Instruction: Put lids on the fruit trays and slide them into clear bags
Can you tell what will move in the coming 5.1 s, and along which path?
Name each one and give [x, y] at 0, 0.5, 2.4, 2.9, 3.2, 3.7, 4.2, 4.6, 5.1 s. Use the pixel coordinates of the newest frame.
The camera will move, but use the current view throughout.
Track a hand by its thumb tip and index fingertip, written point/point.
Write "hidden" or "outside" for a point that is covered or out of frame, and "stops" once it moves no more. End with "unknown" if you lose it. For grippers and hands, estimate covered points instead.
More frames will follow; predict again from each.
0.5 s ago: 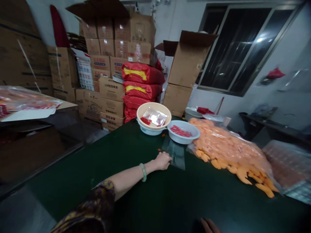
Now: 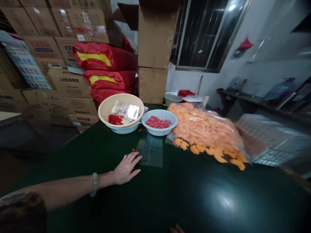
stack of clear plastic bags: hidden hidden [138, 106] [144, 85] [128, 96] [127, 216] outside outside outside
left hand: [138, 169]/[142, 157] [110, 149]/[108, 145] unknown

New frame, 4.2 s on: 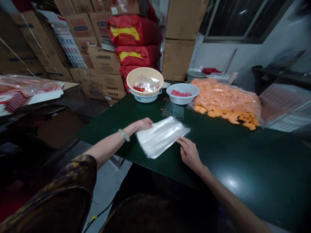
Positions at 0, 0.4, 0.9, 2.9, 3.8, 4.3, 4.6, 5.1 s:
stack of clear plastic bags: [162, 137] [169, 140] [168, 141] [167, 138] hidden hidden hidden [145, 135]
blue basin of red pieces: [182, 93] [182, 93] [182, 93] [182, 93] [182, 92] [177, 87] stops
left hand: [154, 129]/[154, 129] [158, 133]/[157, 135] [156, 132]/[157, 135] [158, 130]/[161, 132] unknown
right hand: [184, 148]/[177, 141] [166, 147]/[163, 140] [175, 152]/[172, 150] [181, 136]/[181, 132] [181, 91]/[180, 94] [172, 105]/[174, 103] [176, 114]/[175, 113] [181, 110]/[181, 110]

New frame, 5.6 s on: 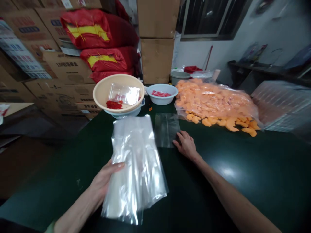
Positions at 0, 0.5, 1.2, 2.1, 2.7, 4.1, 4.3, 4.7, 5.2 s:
stack of clear plastic bags: [135, 165] [168, 131] [168, 133] [170, 136] [170, 136] [166, 134] [165, 135] [165, 139] [170, 132]
rubber band: hidden hidden hidden hidden hidden hidden [164, 108] [174, 112] [189, 119]
left hand: [127, 167]/[127, 153] [163, 133]/[162, 130] [171, 140]/[172, 137] [173, 143]/[176, 135] [172, 144]/[176, 136] [184, 116]/[174, 123] [177, 122]/[173, 120] [174, 122]/[175, 122] [183, 115]/[180, 118]
right hand: [175, 141]/[176, 135] [192, 133]/[188, 132] [168, 124]/[168, 124] [159, 113]/[161, 113] [165, 101]/[168, 100] unknown

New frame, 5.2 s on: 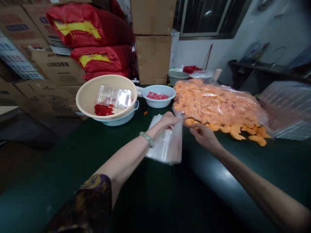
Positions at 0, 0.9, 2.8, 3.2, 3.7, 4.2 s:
blue basin of red pieces: [158, 96] [158, 96] hidden [158, 108] stops
rubber band: [187, 126] hidden hidden hidden [191, 148] outside
left hand: [180, 121]/[177, 124] [169, 145]/[170, 132] unknown
right hand: [190, 129]/[189, 128] [173, 135]/[177, 133] [160, 146]/[160, 133] [159, 146]/[161, 134] [237, 144]/[202, 118] outside

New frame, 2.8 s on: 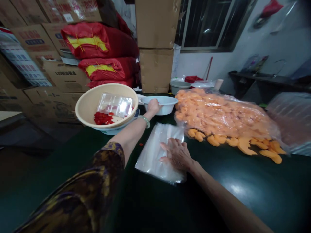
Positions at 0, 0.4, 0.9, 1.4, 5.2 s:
rubber band: hidden hidden [198, 170] hidden outside
right hand: [161, 160]/[161, 145] [160, 160]/[162, 146] [260, 175]/[209, 134] unknown

